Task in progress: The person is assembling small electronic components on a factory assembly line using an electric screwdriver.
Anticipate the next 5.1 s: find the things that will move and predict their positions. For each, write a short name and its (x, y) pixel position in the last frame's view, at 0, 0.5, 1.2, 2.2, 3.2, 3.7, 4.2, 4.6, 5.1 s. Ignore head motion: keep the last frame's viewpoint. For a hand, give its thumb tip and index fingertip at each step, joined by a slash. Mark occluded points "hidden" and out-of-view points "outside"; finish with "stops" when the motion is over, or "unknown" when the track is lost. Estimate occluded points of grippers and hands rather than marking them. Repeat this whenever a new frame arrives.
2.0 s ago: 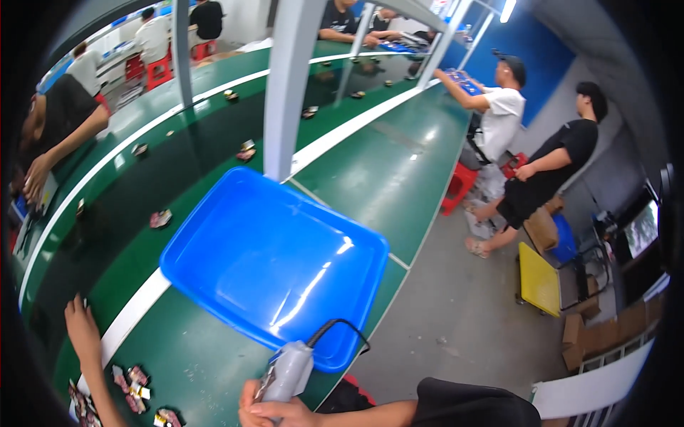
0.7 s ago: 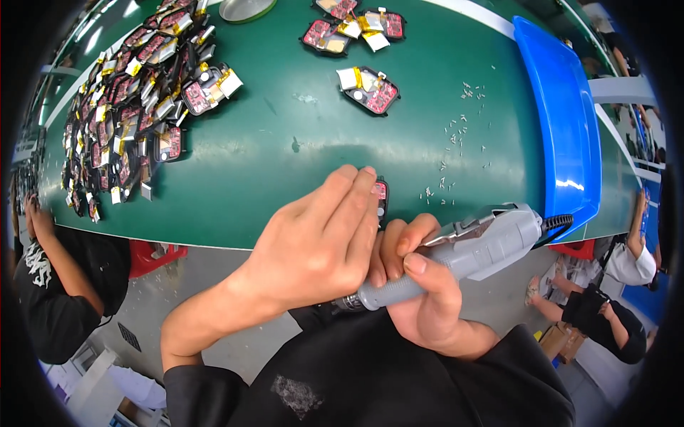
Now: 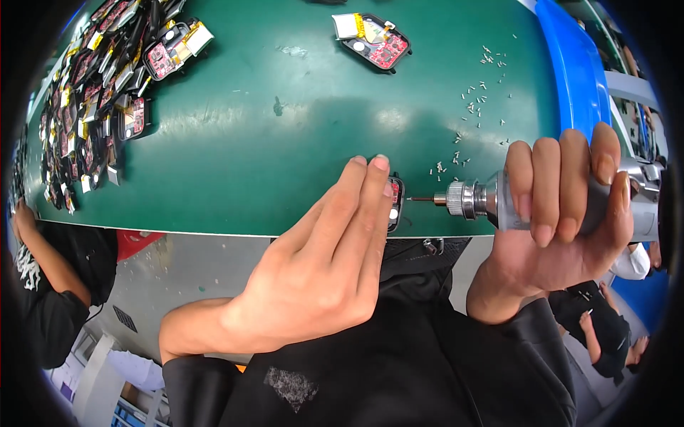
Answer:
gray electric screwdriver: (550, 201) (541, 192) (607, 227) (560, 222) (551, 235) (549, 230) (551, 204) (550, 186) (549, 192)
black watch case with circuit board and battery: (393, 203) (400, 205) (286, 171) hidden hidden hidden hidden hidden hidden
left hand: (348, 225)/(370, 191) (358, 215)/(376, 190) (258, 199)/(260, 143) (441, 102)/(454, 93) (366, 247)/(376, 253) (373, 245)/(387, 260) (412, 218)/(403, 219) outside outside
right hand: (629, 190)/(608, 179) (613, 192)/(576, 195) (605, 223)/(589, 206) (556, 220)/(546, 220) (625, 237)/(620, 214) (622, 227)/(615, 206) (599, 185)/(593, 179) (562, 169)/(551, 168) (540, 184)/(533, 183)

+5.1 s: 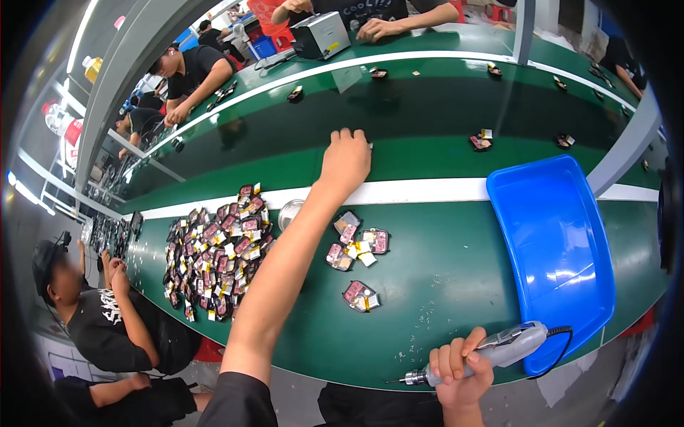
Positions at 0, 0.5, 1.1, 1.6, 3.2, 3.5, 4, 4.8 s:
gray electric screwdriver: (484, 354) (480, 360) (389, 390) (391, 378) (493, 366) (498, 373) (494, 369) (475, 375)
black watch case with circuit board and battery: (361, 296) (361, 296) (361, 296) (361, 296) (361, 296) (357, 293) (348, 291) (354, 298)
black watch case with circuit board and battery: (367, 146) (336, 321) (353, 359) (358, 367) hidden hidden hidden hidden
left hand: (367, 151)/(359, 133) (321, 329)/(337, 304) (342, 367)/(346, 352) (338, 373)/(345, 359) (266, 286)/(256, 259) (410, 313)/(422, 298) (395, 308)/(401, 303) (365, 355)/(368, 354)
right hand: (473, 351)/(470, 351) (475, 359)/(472, 356) (367, 390)/(369, 382) (407, 374)/(401, 366) (492, 361)/(488, 359) (491, 369)/(485, 369) (490, 367)/(484, 365) (491, 363)/(486, 361)

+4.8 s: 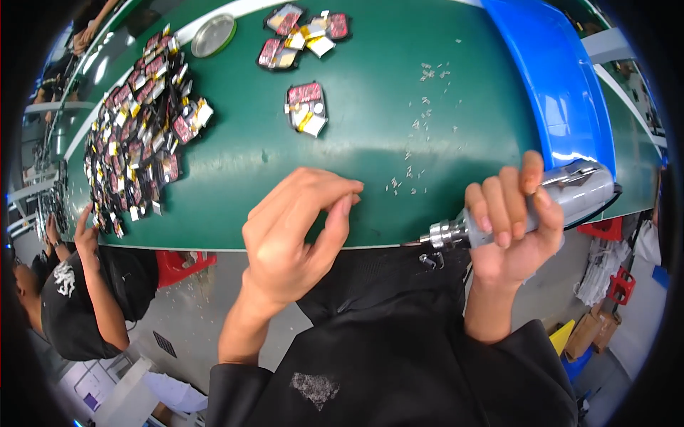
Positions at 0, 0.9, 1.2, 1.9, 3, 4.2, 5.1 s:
gray electric screwdriver: (524, 210) (484, 218) (503, 197) (532, 185) (523, 187) (407, 255) (433, 210)
black watch case with circuit board and battery: hidden hidden hidden outside (242, 176) (332, 217) (336, 226)
left hand: (343, 195)/(347, 190) (348, 239)/(352, 240) (357, 227)/(355, 231) outside (222, 192)/(254, 144) (325, 235)/(327, 207) (319, 238)/(329, 213)
right hand: (545, 191)/(537, 188) (554, 191)/(542, 175) (555, 172)/(544, 162) (536, 172)/(529, 173) (541, 168)/(535, 165) (361, 268)/(360, 252) (504, 186)/(472, 179)

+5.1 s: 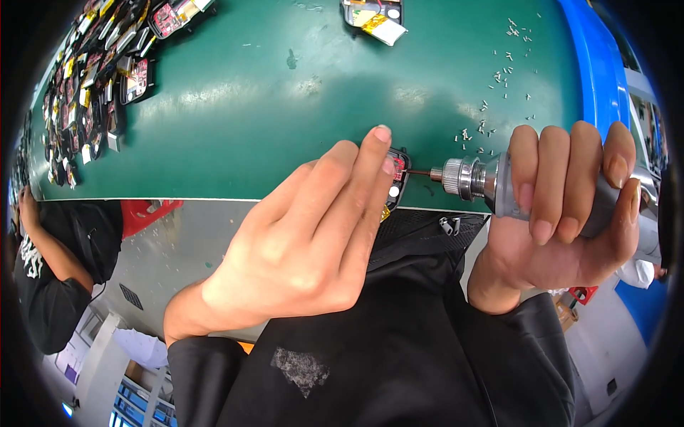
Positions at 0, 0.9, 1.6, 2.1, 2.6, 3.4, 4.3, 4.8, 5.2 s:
gray electric screwdriver: (556, 190) (575, 170) (585, 200) (585, 193) (586, 193) (577, 225) (576, 178) (576, 177) (572, 181)
left hand: (344, 189)/(371, 158) (350, 204)/(374, 163) unknown
right hand: (639, 199)/(618, 178) (625, 207)/(585, 166) (597, 182)/(588, 180) (589, 187)/(577, 186) (593, 187)/(585, 185) (645, 231)/(639, 216) (580, 159)/(570, 160) (575, 160)/(563, 161) (586, 173)/(575, 170)

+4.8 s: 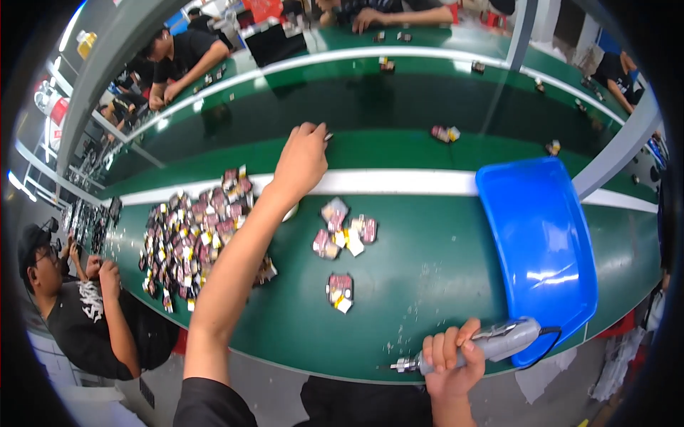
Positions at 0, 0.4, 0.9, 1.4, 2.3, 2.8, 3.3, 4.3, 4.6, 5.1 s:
gray electric screwdriver: (476, 347) (462, 353) (383, 383) (398, 371) (358, 349) (356, 356) (374, 354) stops
black watch case with circuit board and battery: (326, 138) (321, 330) (340, 356) (341, 363) stops
left hand: (322, 149)/(325, 132) (308, 343)/(320, 318) (330, 359)/(333, 347) (324, 374)/(334, 354) (330, 367)/(335, 353) stops
right hand: (470, 338)/(465, 340) (471, 345)/(466, 346) (360, 381)/(361, 372) (425, 365)/(413, 359) (371, 328)/(360, 335) (369, 344)/(358, 346) (396, 346)/(374, 340) (391, 358)/(385, 345) (392, 356)/(384, 344) (392, 364)/(386, 345)

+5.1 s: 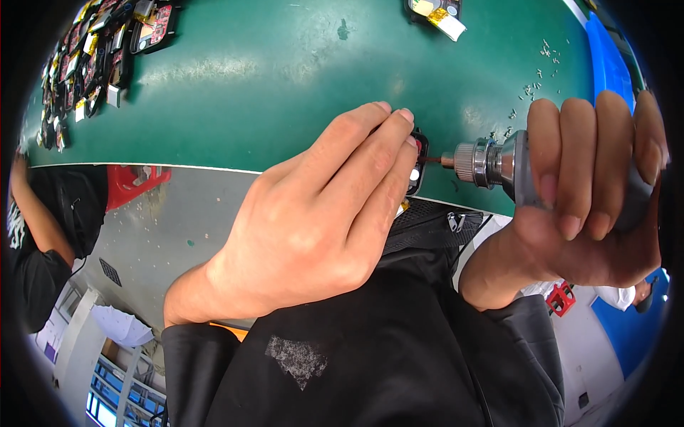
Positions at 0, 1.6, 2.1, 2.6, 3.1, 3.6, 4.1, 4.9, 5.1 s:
gray electric screwdriver: (566, 168) (558, 148) (556, 156) (561, 156) (550, 147) (566, 172) (562, 190) (554, 179) (567, 171)
left hand: (359, 173)/(400, 137) (371, 159)/(397, 141) (363, 170)/(397, 139) (364, 166)/(397, 139) (366, 166)/(397, 136) (385, 196)/(403, 150) (378, 181)/(401, 141) (385, 189)/(399, 141) (391, 204)/(403, 143)
right hand: (661, 216)/(646, 162) (655, 170)/(638, 126) (663, 207)/(642, 143) unknown

